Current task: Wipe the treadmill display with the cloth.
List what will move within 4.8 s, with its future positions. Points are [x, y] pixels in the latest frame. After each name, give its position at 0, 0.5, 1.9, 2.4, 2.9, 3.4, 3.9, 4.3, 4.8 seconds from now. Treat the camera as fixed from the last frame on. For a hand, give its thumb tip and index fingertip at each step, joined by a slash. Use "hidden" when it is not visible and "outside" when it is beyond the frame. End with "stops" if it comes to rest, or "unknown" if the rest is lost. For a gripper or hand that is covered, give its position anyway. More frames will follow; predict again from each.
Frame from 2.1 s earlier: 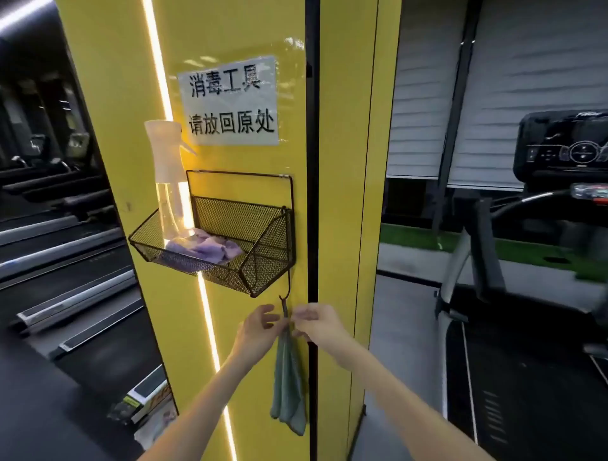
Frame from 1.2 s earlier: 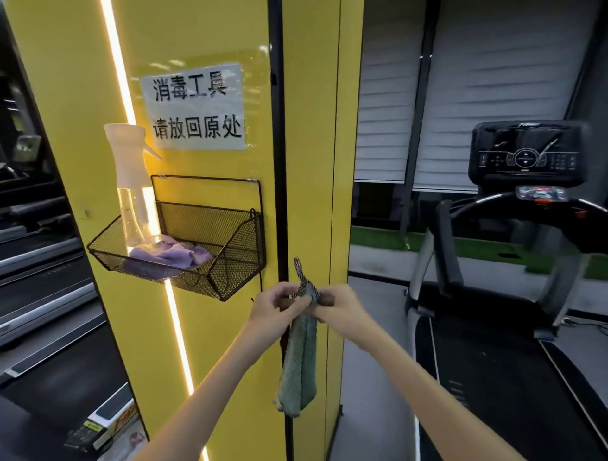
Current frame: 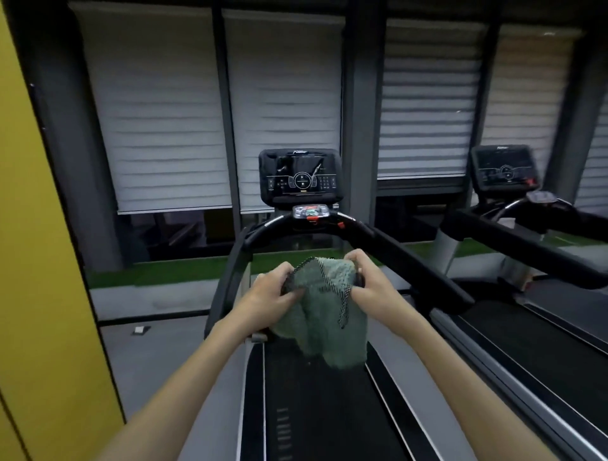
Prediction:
green cleaning cloth: [323, 310] [330, 248] [331, 165] [322, 163] [329, 163] [333, 162] [334, 163] [334, 160] [335, 148]
left hand: [306, 285]/[299, 286] [299, 238]/[312, 231] [325, 161]/[322, 162] [323, 163]/[324, 159] [324, 159]/[324, 155] [333, 165]/[333, 161] [330, 163]/[335, 158] [329, 164]/[334, 160] [319, 156]/[315, 151]
right hand: [344, 285]/[341, 275] [370, 234]/[354, 221] [341, 167]/[339, 166] [325, 157]/[323, 153] [330, 161]/[328, 163] [334, 163]/[332, 162] [335, 163]/[333, 162] [333, 159]/[332, 161] [337, 152]/[335, 147]

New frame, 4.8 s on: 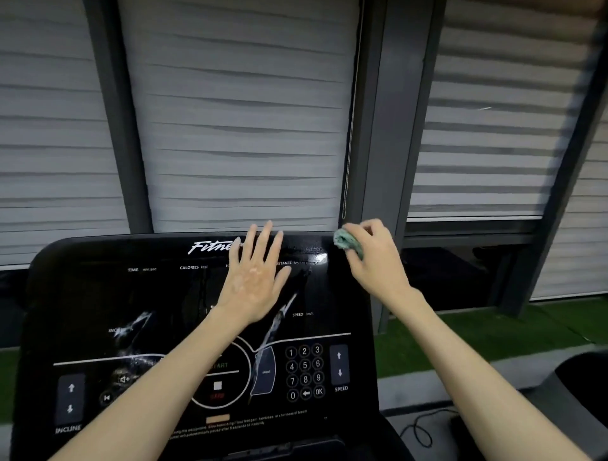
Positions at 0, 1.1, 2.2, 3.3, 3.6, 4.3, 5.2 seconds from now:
green cleaning cloth: [348, 241] [355, 336] [347, 281] [340, 278] [351, 423] [323, 388] [305, 402]
left hand: [286, 267]/[274, 238] [285, 267]/[273, 236] [280, 270]/[275, 237] [279, 271]/[275, 237] [279, 270]/[274, 237] [259, 271]/[255, 239] [248, 270]/[245, 239]
right hand: [353, 251]/[347, 230] [370, 354]/[351, 327] [367, 297]/[349, 275] [352, 299]/[339, 270] [377, 443]/[345, 411] [342, 384]/[320, 376] [318, 397]/[302, 386]

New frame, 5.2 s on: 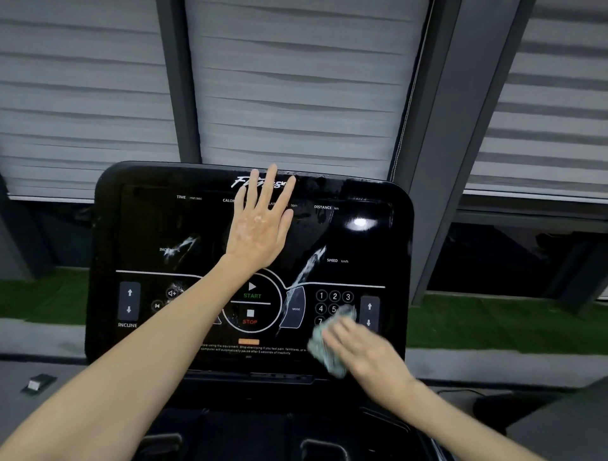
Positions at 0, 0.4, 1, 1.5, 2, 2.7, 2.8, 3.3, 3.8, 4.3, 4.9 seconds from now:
green cleaning cloth: [330, 342] [333, 212] [311, 355] [311, 203] [290, 302] [275, 364] [273, 332] [258, 295] [267, 204] [226, 364] [231, 245]
left hand: [287, 210]/[286, 179] [283, 212]/[282, 180] [274, 213]/[268, 178] [249, 205]/[243, 171] [241, 210]/[235, 174] [241, 210]/[235, 174] [240, 211]/[235, 175] [238, 211]/[236, 175] [210, 214]/[213, 182] [202, 216]/[206, 184] [172, 210]/[176, 178]
right hand: [344, 339]/[329, 328] [362, 214]/[342, 197] [326, 359]/[309, 345] [333, 214]/[314, 190] [307, 296]/[288, 289] [299, 369]/[270, 350] [290, 326]/[266, 315] [279, 295]/[257, 277] [296, 217]/[272, 187] [244, 360]/[222, 347] [249, 252]/[238, 235]

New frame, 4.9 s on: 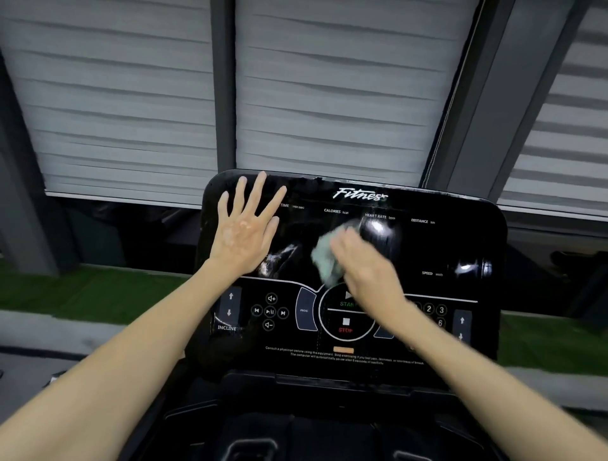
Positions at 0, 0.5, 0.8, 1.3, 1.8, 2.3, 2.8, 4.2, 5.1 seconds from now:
green cleaning cloth: [331, 254] [316, 234] [297, 268] [305, 236] [269, 355] [289, 195] [263, 330] [239, 319] [252, 359]
left hand: [274, 218]/[278, 187] [273, 218]/[278, 187] [274, 218]/[278, 186] [263, 221]/[271, 190] [260, 222]/[268, 191] [252, 221]/[259, 189] [249, 223]/[258, 190] [236, 220]/[243, 189] [236, 220]/[243, 189]
right hand: [351, 261]/[337, 245] [337, 232]/[322, 217] [315, 268]/[303, 254] [330, 235]/[309, 216] [285, 349]/[266, 336] [315, 204]/[297, 177] [279, 320]/[260, 312] [260, 323]/[243, 301] [274, 366]/[251, 344]

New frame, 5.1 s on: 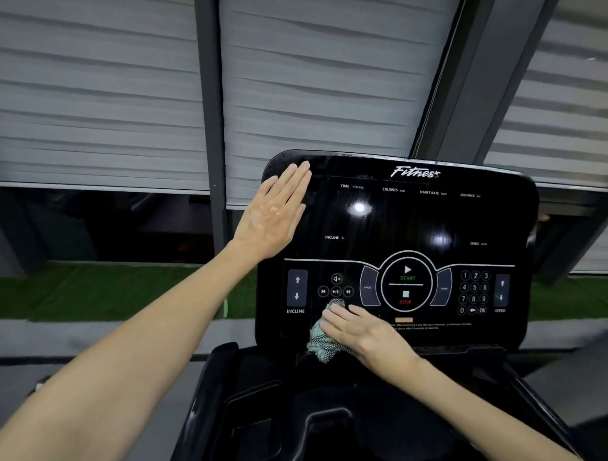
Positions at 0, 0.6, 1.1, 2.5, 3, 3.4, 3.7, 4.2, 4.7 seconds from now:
green cleaning cloth: [325, 338] [287, 338] [335, 334] [305, 151] [296, 221] [304, 185] [300, 256] [291, 208] [290, 180]
left hand: [299, 204]/[303, 171] [300, 203]/[303, 171] [300, 204]/[302, 172] [309, 155]/[305, 135] [297, 222]/[282, 207] [301, 187]/[302, 175] [304, 258]/[299, 246] [293, 209]/[290, 198] [291, 179]/[290, 167]
right hand: [348, 341]/[321, 325] [300, 331]/[280, 323] [345, 326]/[324, 319] [360, 179]/[365, 150] [358, 182]/[364, 152] [357, 186]/[366, 156] stops

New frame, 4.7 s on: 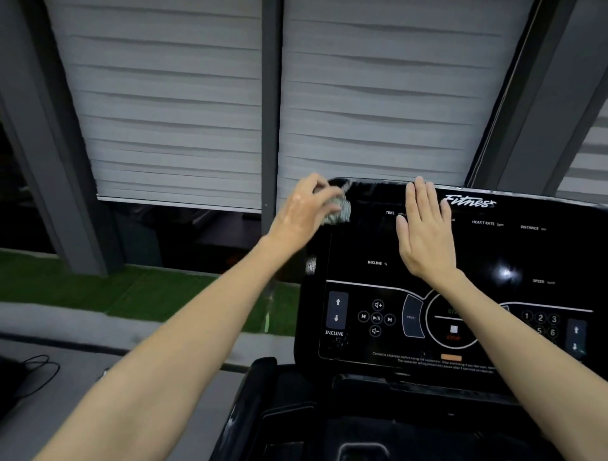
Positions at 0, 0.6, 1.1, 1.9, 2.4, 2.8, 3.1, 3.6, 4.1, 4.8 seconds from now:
green cleaning cloth: [335, 206] [318, 298] [317, 344] [322, 372] [360, 279] [361, 264] [377, 247] [406, 272] [425, 377] [464, 375]
left hand: [337, 206]/[336, 194] [322, 299]/[321, 286] [319, 344]/[318, 331] [326, 375]/[327, 362] [360, 276]/[361, 265] [363, 262]/[363, 251] [379, 242]/[378, 232] [410, 267]/[407, 256] [430, 375]/[428, 364] [470, 371]/[469, 359]
right hand: [402, 217]/[413, 186] [402, 218]/[413, 186] [401, 218]/[413, 186] [402, 218]/[413, 187] [402, 218]/[412, 185] [400, 219]/[410, 189] [410, 217]/[411, 188] [420, 218]/[411, 190] [468, 233]/[474, 204] [516, 258]/[517, 227]

